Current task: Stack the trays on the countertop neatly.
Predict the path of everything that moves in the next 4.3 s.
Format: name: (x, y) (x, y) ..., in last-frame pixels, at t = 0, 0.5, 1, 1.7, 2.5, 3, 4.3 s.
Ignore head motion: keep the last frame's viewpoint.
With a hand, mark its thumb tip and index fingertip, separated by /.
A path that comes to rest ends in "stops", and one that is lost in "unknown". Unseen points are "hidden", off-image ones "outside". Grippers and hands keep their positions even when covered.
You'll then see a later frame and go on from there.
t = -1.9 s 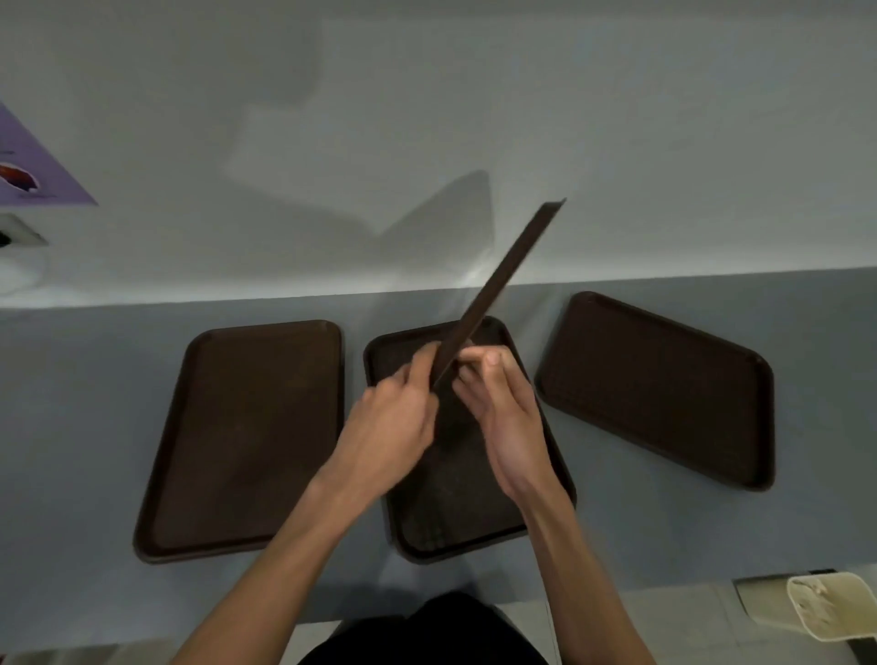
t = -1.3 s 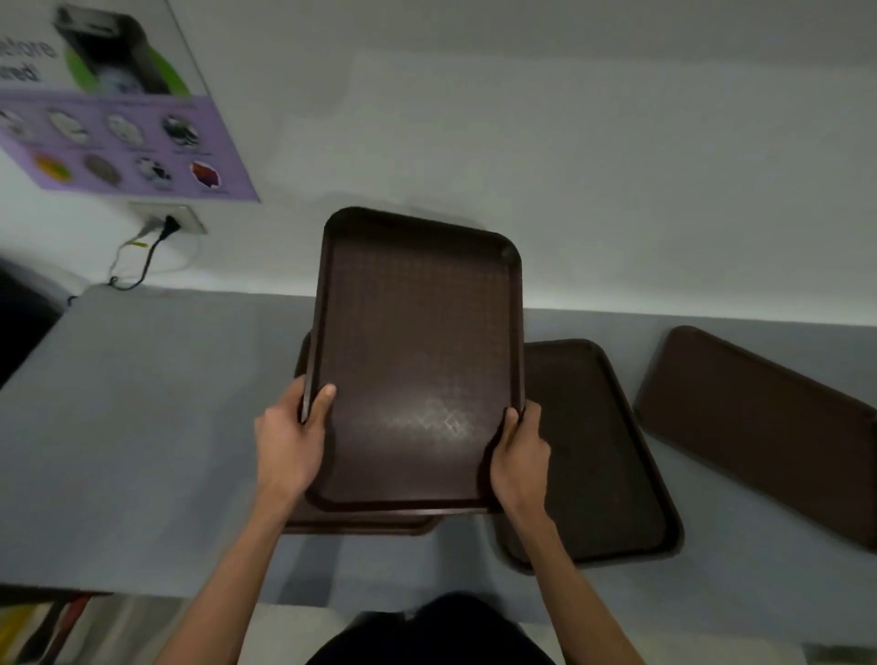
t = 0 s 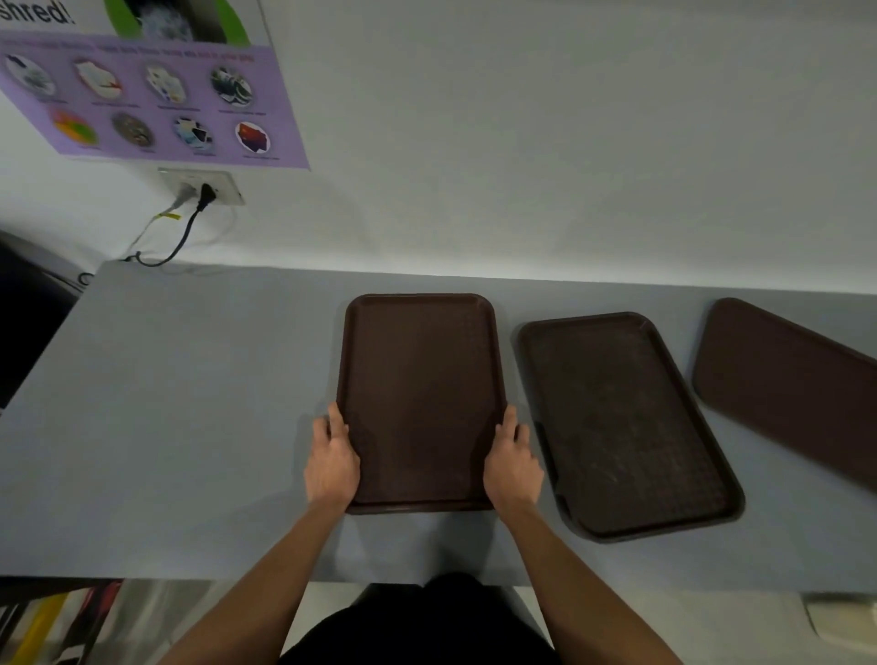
dark brown scuffed tray: (626, 422) (626, 422) (619, 422) (624, 396) (431, 385) (421, 405) (405, 399)
left hand: (344, 439)/(329, 412) (488, 415)/(483, 377) (571, 455)/(542, 433) (577, 445)/(563, 439) (343, 433)/(331, 434) (333, 444)/(326, 446) (536, 405)/(536, 386)
right hand: (499, 435)/(515, 411) (624, 426)/(632, 407) (727, 446)/(737, 435) (732, 451)/(733, 451) (531, 434)/(536, 432) (508, 455)/(513, 455) (691, 460)/(684, 459)

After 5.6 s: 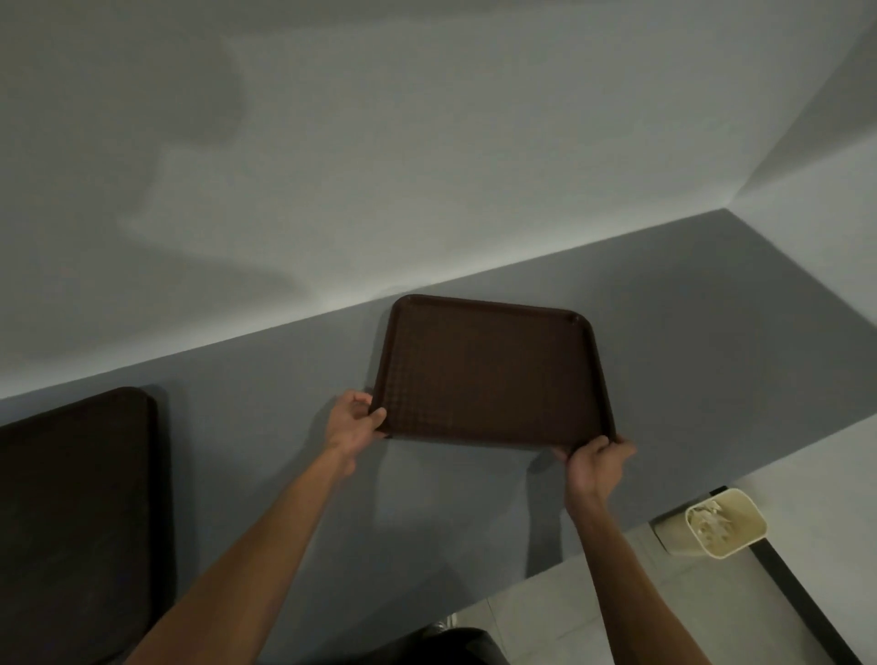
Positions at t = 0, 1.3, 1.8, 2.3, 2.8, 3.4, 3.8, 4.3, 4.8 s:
brown plastic tray: (492, 372) (89, 481) (82, 532) (113, 529) (103, 540) outside outside outside outside
left hand: (381, 417)/(372, 408) outside outside outside outside outside outside outside outside
right hand: (605, 441)/(610, 439) (72, 395)/(93, 398) (92, 566)/(120, 543) (119, 562)/(144, 518) (124, 555)/(125, 580) outside outside outside outside

